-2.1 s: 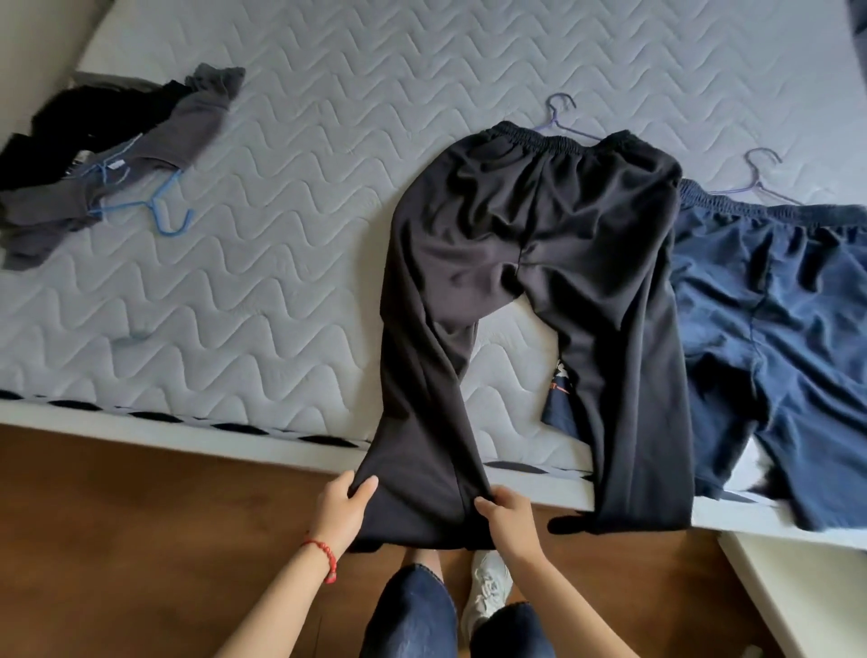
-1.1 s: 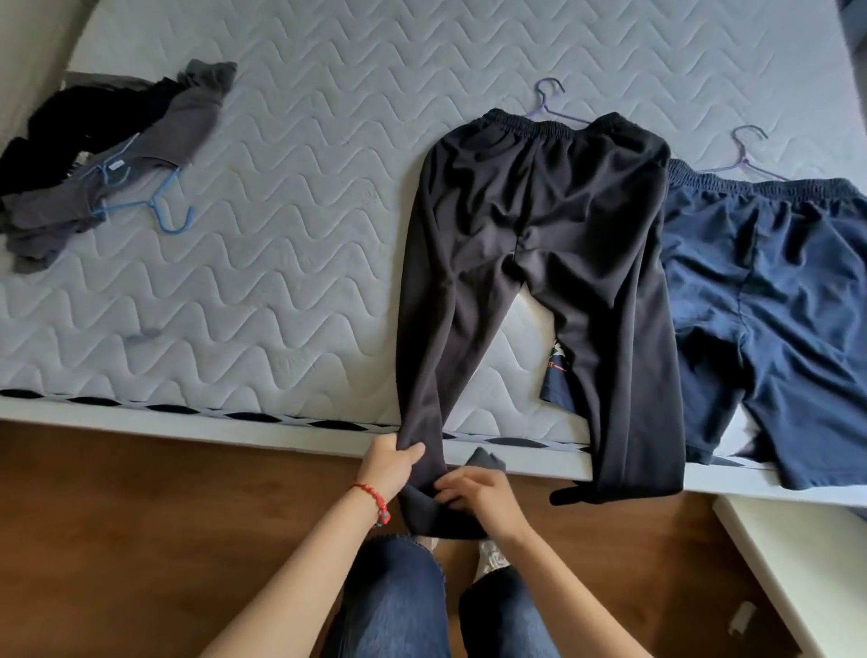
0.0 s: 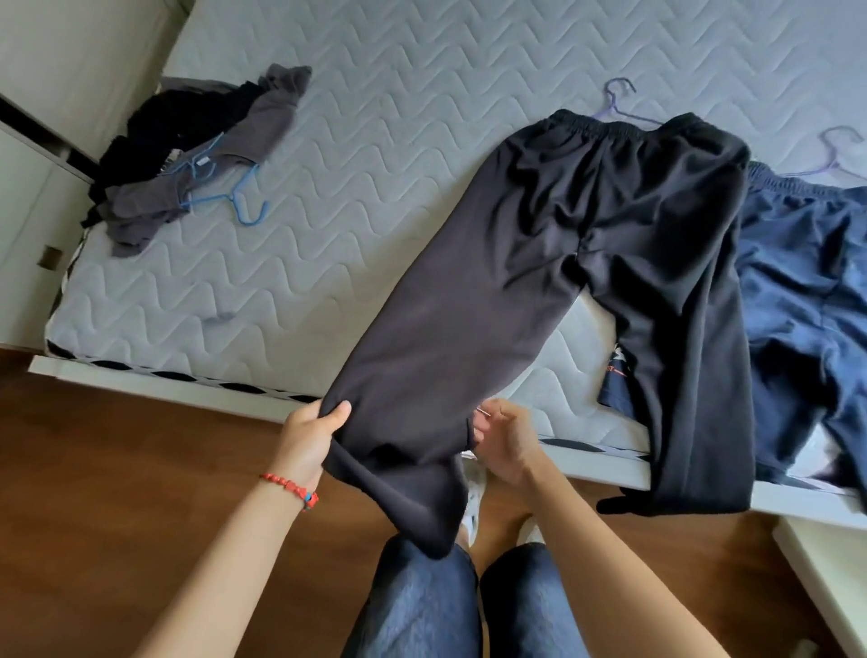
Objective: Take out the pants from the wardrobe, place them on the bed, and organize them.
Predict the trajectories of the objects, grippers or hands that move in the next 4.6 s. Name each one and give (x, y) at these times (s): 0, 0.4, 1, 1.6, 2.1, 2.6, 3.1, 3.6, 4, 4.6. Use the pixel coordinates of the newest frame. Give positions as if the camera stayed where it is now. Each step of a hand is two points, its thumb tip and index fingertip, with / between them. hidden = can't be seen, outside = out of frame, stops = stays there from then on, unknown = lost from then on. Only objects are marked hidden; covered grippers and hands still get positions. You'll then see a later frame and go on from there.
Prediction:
black pants on purple hanger: (588, 247) (592, 250) (588, 251) (592, 245) (593, 249) (597, 248) (590, 252) (594, 253) (593, 258) (604, 261)
left hand: (348, 402)/(358, 395) (382, 430)/(392, 427) (370, 449)/(382, 444) (425, 437)/(423, 427) (536, 366)/(517, 355) (570, 350)/(552, 355) (604, 366)/(586, 391) (622, 384)/(616, 406) (617, 420)/(612, 431) (628, 420)/(622, 431)
right hand: (472, 412)/(488, 412) (495, 424)/(490, 424) (479, 483)/(474, 476) (563, 479)/(558, 479) (640, 388)/(657, 389) (607, 401)/(624, 413) (669, 391)/(680, 398) (727, 429)/(726, 432) (666, 428)/(680, 440) (719, 440)/(722, 456)

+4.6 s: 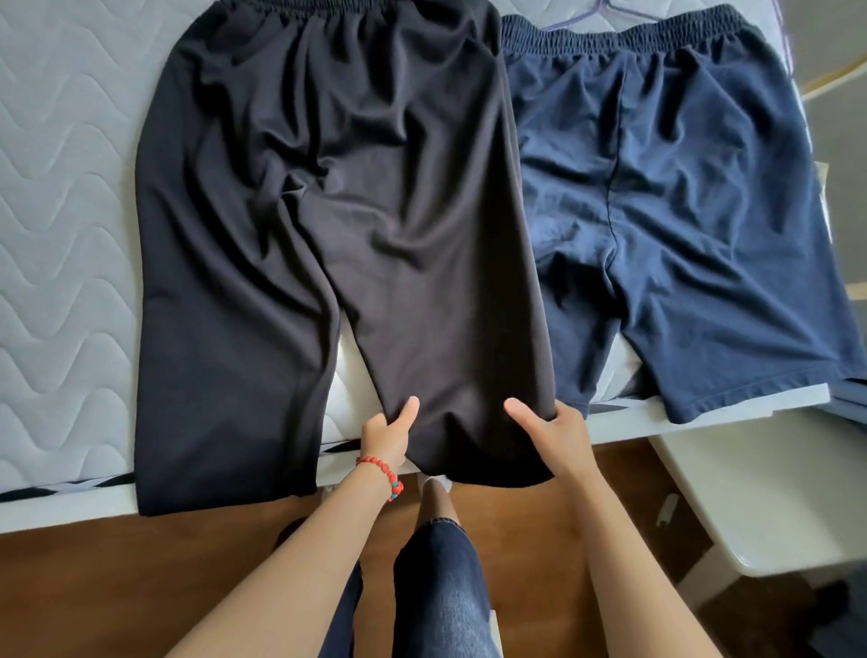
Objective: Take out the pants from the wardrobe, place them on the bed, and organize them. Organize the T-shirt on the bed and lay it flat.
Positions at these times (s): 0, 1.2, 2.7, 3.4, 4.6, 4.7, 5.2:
left hand: (418, 397)/(415, 411) (194, 601)/(205, 596) outside outside outside outside outside
right hand: (507, 399)/(517, 413) (436, 593)/(443, 572) outside outside outside outside outside

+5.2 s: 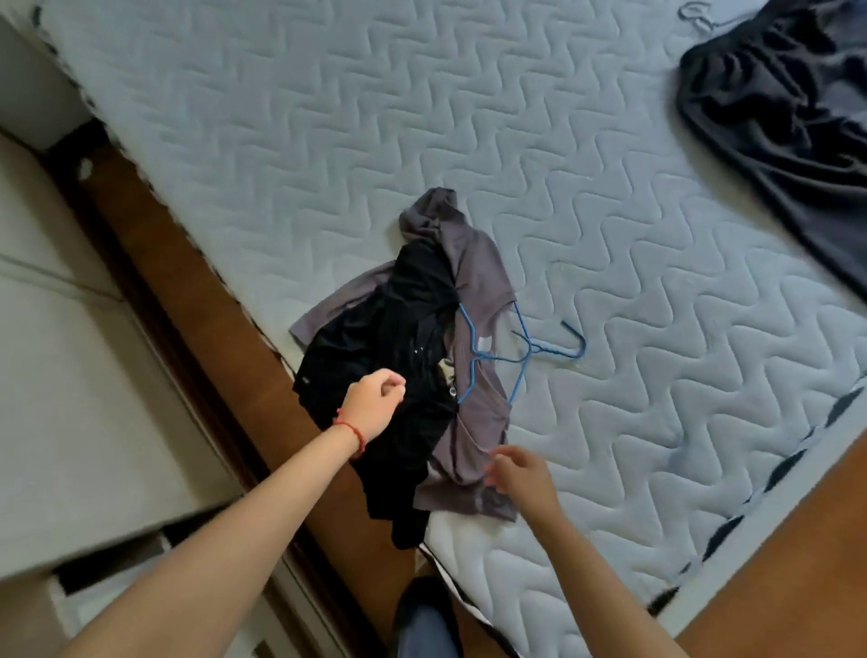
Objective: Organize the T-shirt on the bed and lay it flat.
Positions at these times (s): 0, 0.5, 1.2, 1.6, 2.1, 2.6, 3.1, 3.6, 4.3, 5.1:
black Li-Ning T-shirt on blue hanger: (386, 360) (402, 391) (388, 393) (392, 430) (574, 632) hidden hidden hidden outside outside
left hand: (400, 388)/(407, 388) (446, 296)/(460, 289) (396, 291)/(395, 288) (326, 270)/(326, 261) unknown
right hand: (497, 464)/(484, 458) (450, 408)/(459, 416) (452, 408)/(446, 415) (496, 407)/(492, 412) outside unknown

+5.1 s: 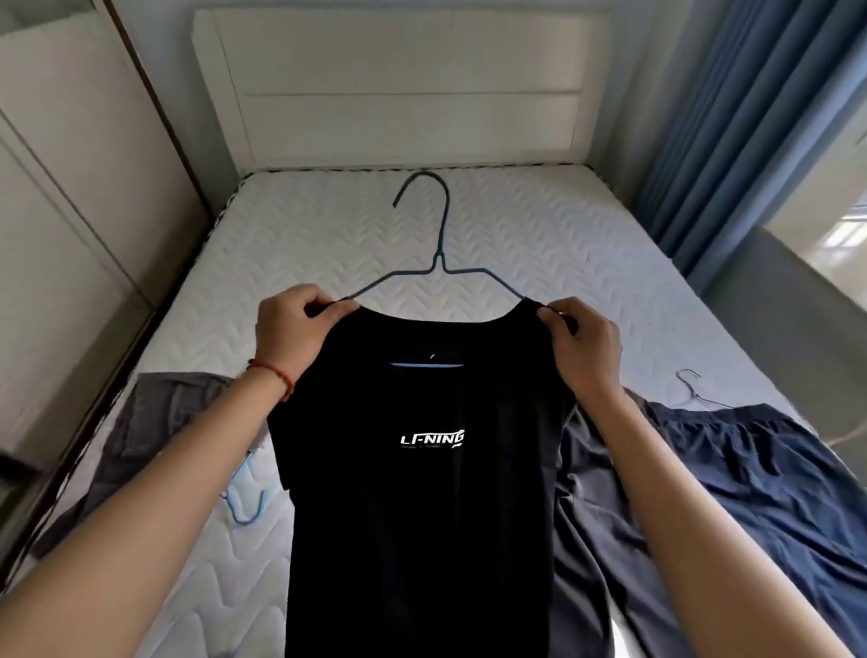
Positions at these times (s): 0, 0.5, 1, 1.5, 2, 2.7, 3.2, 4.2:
black Li-Ning T-shirt on blue hanger: (427, 522) (420, 498) (426, 510) (421, 506) (421, 505) (423, 512) (424, 521) (431, 503)
left hand: (353, 297)/(338, 312) (368, 380)/(360, 387) (425, 482)/(418, 471) (425, 490)/(418, 468) (425, 490)/(418, 469) (425, 490)/(417, 470) (415, 515)/(412, 489) (327, 438)/(325, 439)
right hand: (546, 305)/(540, 311) (481, 379)/(478, 379) (519, 432)/(523, 427) (523, 429)/(527, 439) (540, 450)/(543, 463) (553, 472)/(556, 472) (530, 472)/(542, 459) (415, 490)/(418, 469)

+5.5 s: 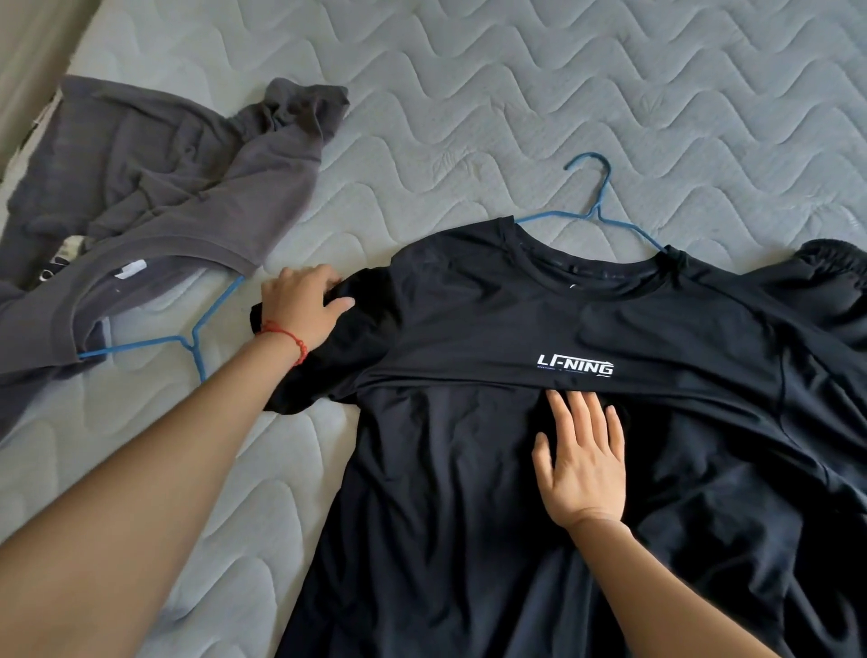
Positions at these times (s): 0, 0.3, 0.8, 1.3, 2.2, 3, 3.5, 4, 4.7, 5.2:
black Li-Ning T-shirt on blue hanger: (562, 468) (550, 463) (551, 477) (535, 537) (518, 535) (519, 535) (570, 476) stops
left hand: (349, 294)/(335, 284) (296, 246)/(281, 243) (346, 305)/(335, 273) (364, 605)/(333, 553) outside outside outside outside outside outside
right hand: (543, 430)/(555, 390) (542, 431)/(554, 385) (543, 430)/(554, 387) outside/(684, 639) outside outside outside outside outside outside

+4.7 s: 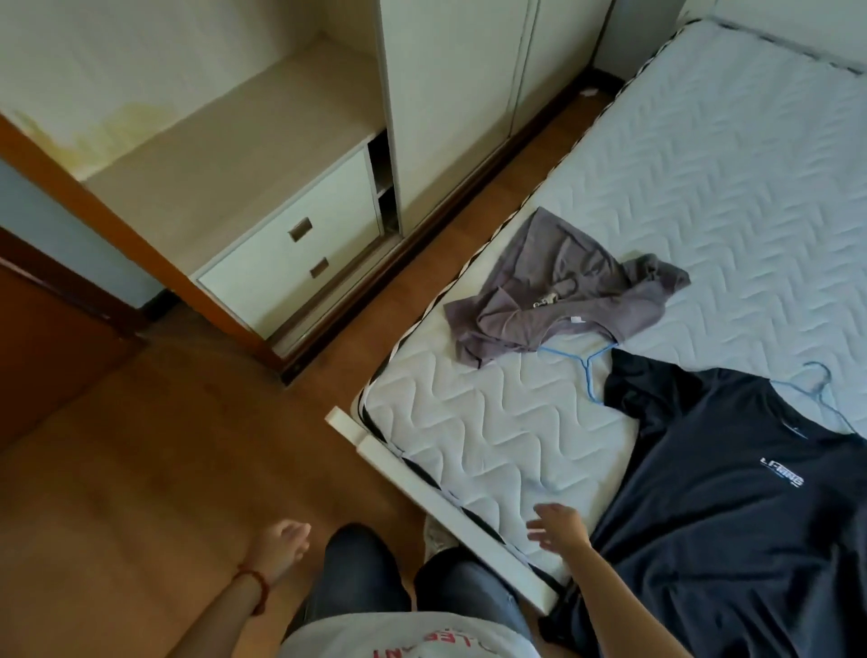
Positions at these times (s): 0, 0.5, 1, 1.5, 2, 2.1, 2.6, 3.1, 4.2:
gray cat-print T-shirt on blue hanger: (562, 292) (562, 292) (561, 299) (554, 281) (555, 295) (580, 299) (711, 405) outside (648, 499)
left hand: (309, 525)/(312, 536) (362, 388)/(366, 397) (424, 313)/(426, 321) (394, 304)/(399, 311) (494, 201)/(499, 201) (526, 173)/(534, 159) (768, 49)/(777, 29) unknown
right hand: (539, 516)/(533, 519) (517, 373)/(511, 374) (518, 323)/(519, 334) (528, 294)/(530, 296) (676, 232)/(675, 232) (758, 225)/(756, 223) outside unknown

